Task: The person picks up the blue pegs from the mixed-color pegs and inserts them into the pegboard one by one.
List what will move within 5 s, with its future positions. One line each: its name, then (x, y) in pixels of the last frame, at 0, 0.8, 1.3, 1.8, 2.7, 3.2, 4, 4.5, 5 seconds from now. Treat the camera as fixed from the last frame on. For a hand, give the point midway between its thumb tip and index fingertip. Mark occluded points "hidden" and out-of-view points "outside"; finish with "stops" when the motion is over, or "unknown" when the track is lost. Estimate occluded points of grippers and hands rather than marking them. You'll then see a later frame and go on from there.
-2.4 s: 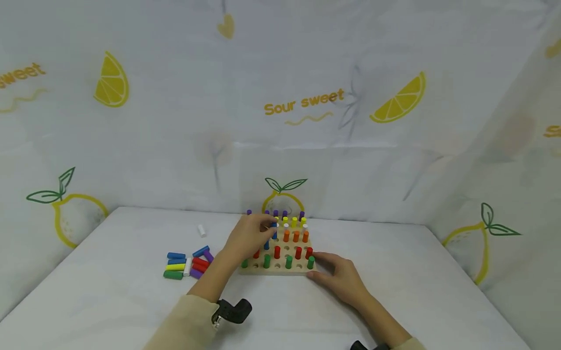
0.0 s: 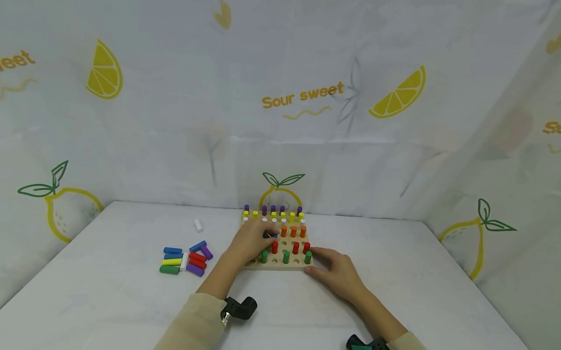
blue peg: (197, 246) (197, 246) hidden hidden (199, 238) (210, 229) (261, 224) (282, 227) (284, 234)
left hand: (284, 238) (275, 237) (236, 232) (211, 240) (207, 244) (218, 232) (271, 227) (291, 230) (294, 234)

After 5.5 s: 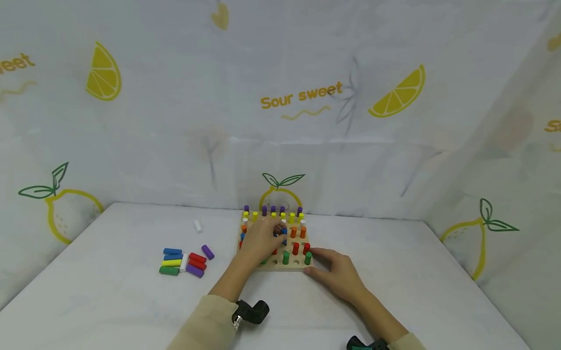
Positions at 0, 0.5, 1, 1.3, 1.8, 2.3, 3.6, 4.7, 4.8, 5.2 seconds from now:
blue peg: (173, 251) (173, 251) (173, 251) (173, 251) (173, 251) (173, 251) (173, 251) (176, 242) (177, 241) (185, 234)
left hand: (294, 235) (294, 235) (294, 236) (294, 239) (291, 239) (270, 237) (192, 243) (183, 248) (184, 246) (195, 235)

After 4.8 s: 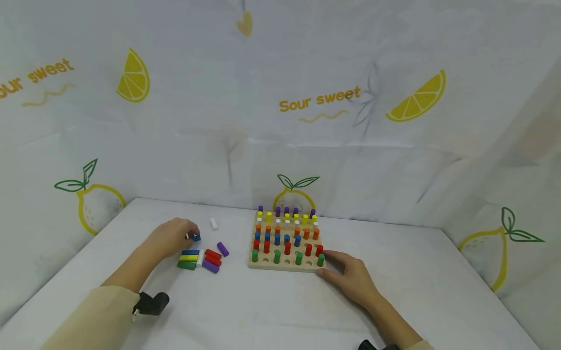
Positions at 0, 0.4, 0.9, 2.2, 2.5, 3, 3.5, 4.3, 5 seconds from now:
blue peg: (195, 237) (203, 231) (225, 224) (296, 220) (310, 215) (312, 219) (306, 234) (306, 236) (306, 238)
left hand: (201, 242) (212, 232) (234, 230) (307, 222) (318, 213) (321, 217) (316, 232) (317, 237) (316, 241)

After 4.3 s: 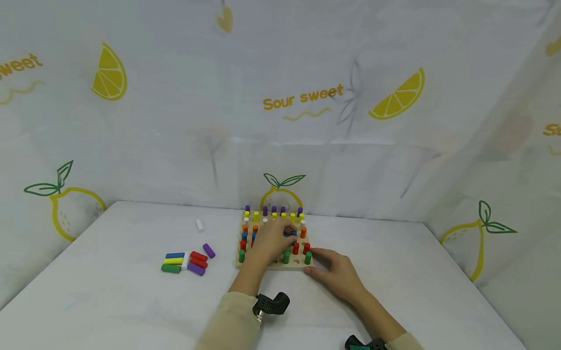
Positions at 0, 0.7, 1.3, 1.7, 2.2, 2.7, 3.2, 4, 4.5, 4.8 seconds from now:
blue peg: (175, 255) (175, 255) (175, 255) (175, 255) (175, 255) (177, 255) (179, 250) (216, 218) (261, 217) (283, 217)
green peg: (171, 268) (171, 268) (171, 268) (171, 268) (171, 268) (171, 268) (164, 280) (161, 286) stops
left hand: (304, 235) (303, 239) (278, 233) (231, 232) (192, 244) (188, 252) (188, 253) (226, 222) (271, 222) (295, 221)

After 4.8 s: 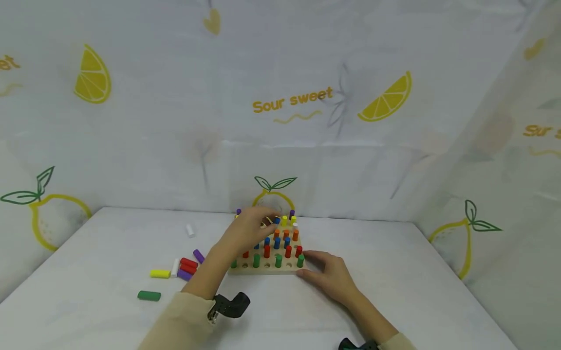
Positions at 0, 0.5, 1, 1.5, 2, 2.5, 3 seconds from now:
blue peg: (275, 221) (295, 232) (296, 238) stops
left hand: (287, 224) (304, 229) (305, 237) (307, 240) (305, 239) (308, 242) (308, 244)

